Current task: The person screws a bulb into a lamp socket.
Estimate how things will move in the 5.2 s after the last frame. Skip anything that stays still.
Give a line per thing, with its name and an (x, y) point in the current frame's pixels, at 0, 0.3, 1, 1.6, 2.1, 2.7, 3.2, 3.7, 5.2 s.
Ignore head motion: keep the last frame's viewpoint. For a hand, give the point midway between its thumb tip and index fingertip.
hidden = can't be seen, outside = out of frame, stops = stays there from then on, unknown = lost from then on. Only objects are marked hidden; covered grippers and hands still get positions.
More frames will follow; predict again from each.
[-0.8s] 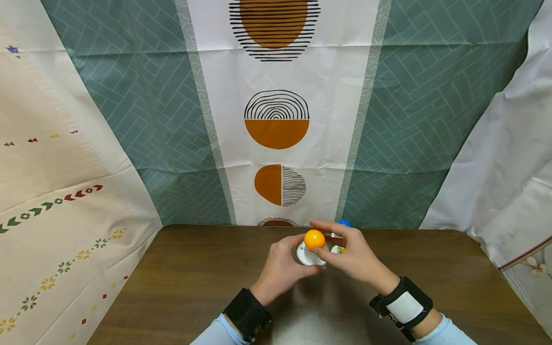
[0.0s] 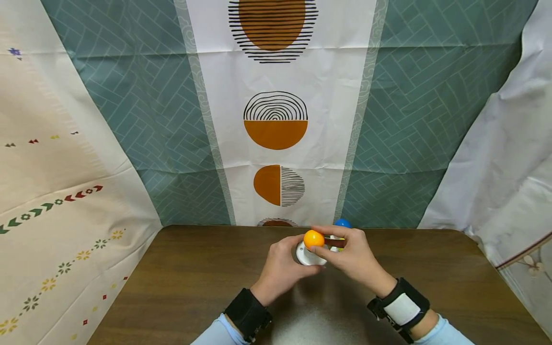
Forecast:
orange light bulb: (314, 240) (315, 239) (314, 239) (314, 240) (315, 238) (315, 237) (308, 231) (302, 226) (366, 198)
round white lamp socket: (310, 255) (311, 254) (311, 254) (311, 254) (310, 253) (310, 253) (306, 246) (305, 241) (359, 212)
left hand: (315, 251) (315, 251) (315, 251) (315, 251) (316, 249) (315, 249) (308, 244) (305, 241) (283, 226)
right hand: (310, 240) (311, 239) (311, 239) (311, 241) (311, 240) (311, 238) (313, 234) (315, 242) (360, 214)

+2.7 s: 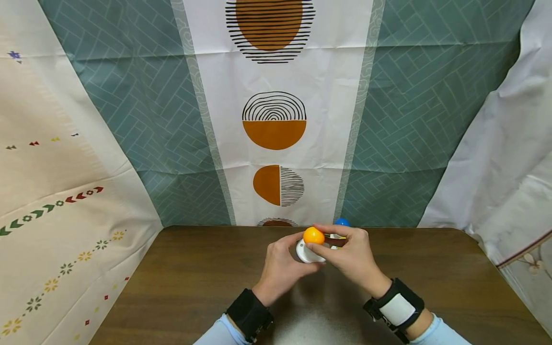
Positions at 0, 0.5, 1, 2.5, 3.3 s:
orange light bulb: (314, 237) (307, 231) (301, 226) (365, 198) (369, 217)
round white lamp socket: (310, 252) (305, 245) (304, 241) (358, 211) (369, 232)
left hand: (314, 248) (307, 243) (304, 240) (283, 226) (280, 238)
right hand: (310, 237) (312, 234) (314, 241) (360, 214) (369, 233)

